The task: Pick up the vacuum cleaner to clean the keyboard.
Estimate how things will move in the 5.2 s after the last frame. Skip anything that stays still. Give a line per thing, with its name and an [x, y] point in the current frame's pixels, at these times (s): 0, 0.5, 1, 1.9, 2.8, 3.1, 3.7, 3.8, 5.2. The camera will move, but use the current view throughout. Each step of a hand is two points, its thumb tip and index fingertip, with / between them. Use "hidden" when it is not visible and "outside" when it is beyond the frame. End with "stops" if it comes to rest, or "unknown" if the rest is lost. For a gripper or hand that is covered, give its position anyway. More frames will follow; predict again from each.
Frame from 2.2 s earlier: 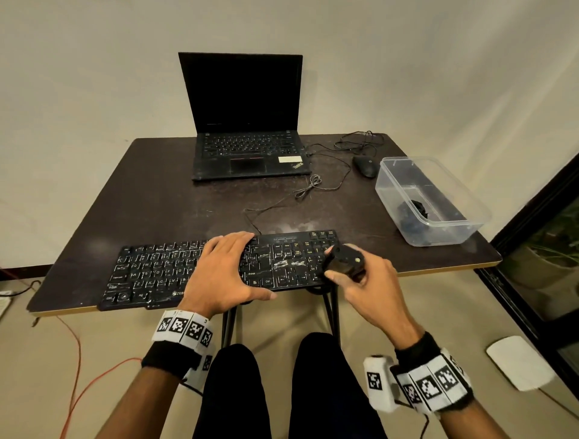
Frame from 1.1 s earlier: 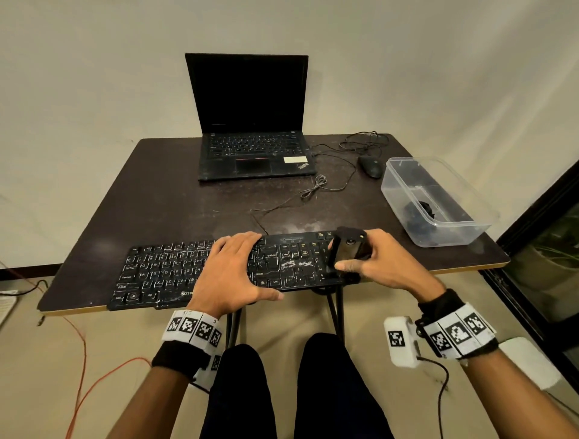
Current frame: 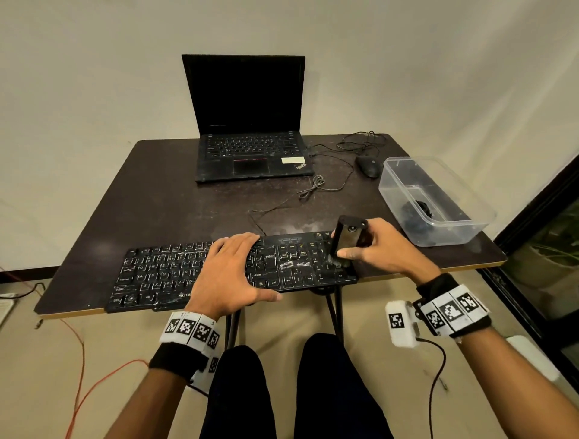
small black handheld vacuum cleaner: [347, 237] [338, 236] [324, 240] [329, 265] [354, 229] [349, 228] [346, 227] [352, 225] [327, 236]
left hand: [284, 296]/[258, 235] [283, 296]/[259, 236] [283, 296]/[258, 235] [282, 296]/[257, 236] [283, 296]/[258, 235] [285, 296]/[262, 234] [296, 294]/[269, 231] stops
right hand: [337, 254]/[335, 239] [329, 255]/[325, 240] [311, 258]/[310, 242] [320, 282]/[318, 262] [340, 244]/[346, 235] [337, 242]/[343, 231] [335, 242]/[341, 234] [335, 239]/[343, 229] [315, 249]/[322, 244]

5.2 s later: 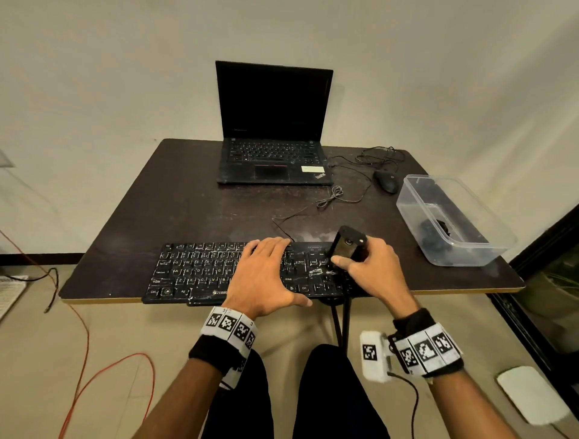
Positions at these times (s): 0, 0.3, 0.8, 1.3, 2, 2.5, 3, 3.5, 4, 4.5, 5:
small black handheld vacuum cleaner: [346, 246] [346, 239] [338, 243] [331, 242] [323, 240] [326, 240] [350, 249] [338, 250] [322, 247] [329, 264] [347, 270]
right hand: [334, 258]/[341, 254] [330, 251]/[339, 248] [322, 254]/[329, 251] [318, 257]/[324, 251] [311, 258]/[314, 246] [317, 257]/[321, 246] [337, 262]/[342, 255] [324, 261]/[330, 256] [311, 265]/[316, 254] [319, 284]/[319, 267] [333, 282]/[338, 276]

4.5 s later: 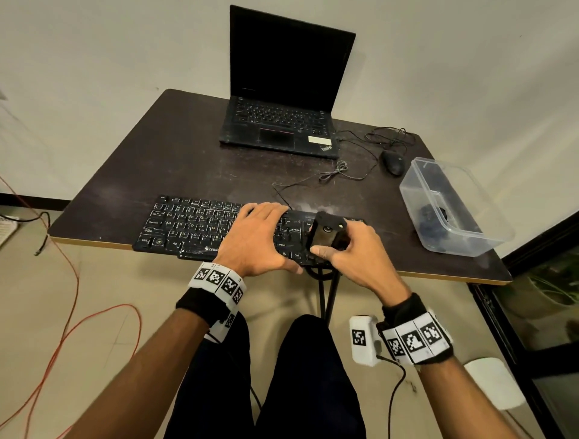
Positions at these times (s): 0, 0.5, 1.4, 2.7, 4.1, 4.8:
small black handheld vacuum cleaner: [326, 234] [342, 242] [354, 251] [347, 227] [339, 224] [323, 231]
right hand: [313, 252]/[315, 236] [327, 253]/[333, 247] [336, 259]/[344, 247] [332, 244]/[332, 228] [330, 243]/[325, 229] [316, 248]/[313, 233]

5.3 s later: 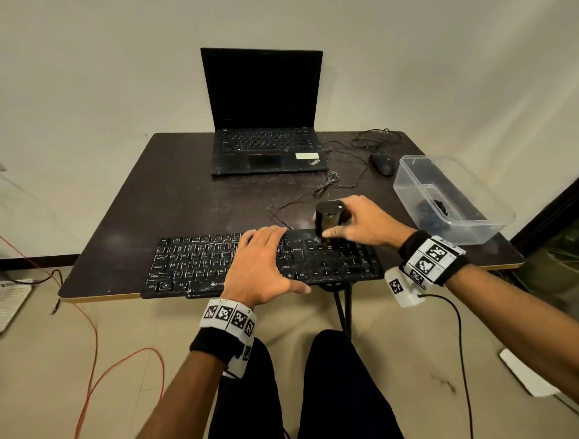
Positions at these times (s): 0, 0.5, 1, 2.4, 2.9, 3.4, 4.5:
small black handheld vacuum cleaner: [329, 218] [314, 220] [314, 211] [327, 232] [315, 217] [313, 214] [299, 217]
black wired keyboard: [264, 259] [264, 259] [264, 259] [264, 259] [263, 260] [270, 259] [277, 260]
left hand: [312, 288]/[285, 230] [311, 288]/[286, 230] [311, 289]/[286, 231] [313, 288]/[287, 229] [247, 295]/[201, 242] [254, 294]/[211, 242] [241, 299]/[220, 235]
right hand: [320, 239]/[318, 224] [309, 237]/[306, 223] [307, 231]/[306, 215] [317, 250]/[317, 235] [305, 232]/[311, 224] [302, 225]/[309, 219] [288, 228]/[297, 223]

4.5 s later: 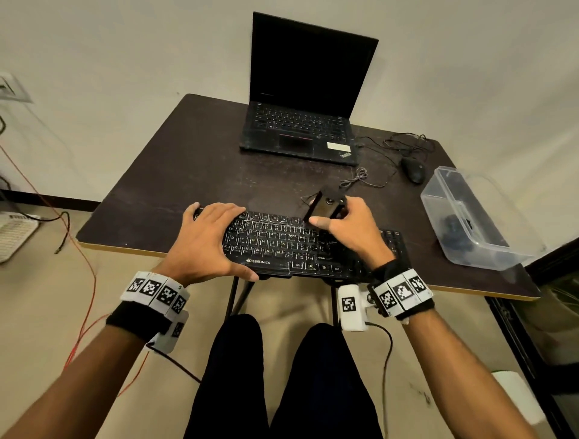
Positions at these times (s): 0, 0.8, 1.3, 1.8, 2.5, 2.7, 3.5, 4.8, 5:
small black handheld vacuum cleaner: [326, 207] [333, 206] [340, 201] [321, 203] [321, 201] [340, 201] [313, 200] [302, 196] [299, 197]
left hand: [257, 278]/[243, 210] [267, 277]/[248, 210] [262, 268]/[208, 230] [258, 270]/[201, 231] [250, 269]/[200, 230] stops
right hand: [313, 216]/[322, 213] [318, 215]/[327, 213] [325, 206]/[336, 209] [310, 212]/[318, 210] [308, 209]/[318, 207] [324, 206]/[335, 207] [298, 211]/[309, 208] [291, 208]/[293, 196] [288, 210]/[289, 198]

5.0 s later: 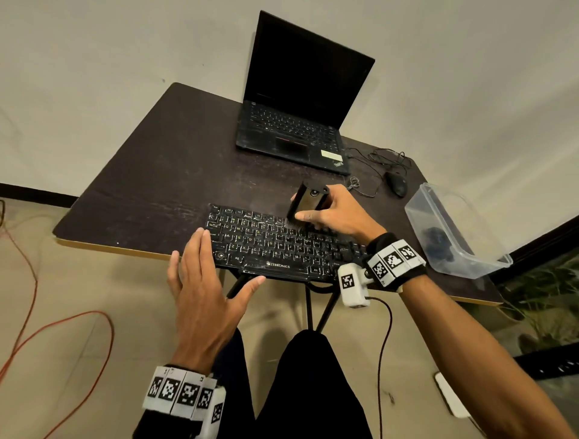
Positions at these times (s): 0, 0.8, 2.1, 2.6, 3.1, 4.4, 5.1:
small black handheld vacuum cleaner: [308, 203] [310, 200] [301, 196] [306, 210] [307, 210] [296, 206] [235, 191]
right hand: [298, 216]/[297, 203] [297, 212]/[297, 198] [288, 208]/[293, 197] [292, 224]/[292, 208] [295, 225]/[291, 207] [281, 219]/[282, 202] [222, 208]/[225, 194]

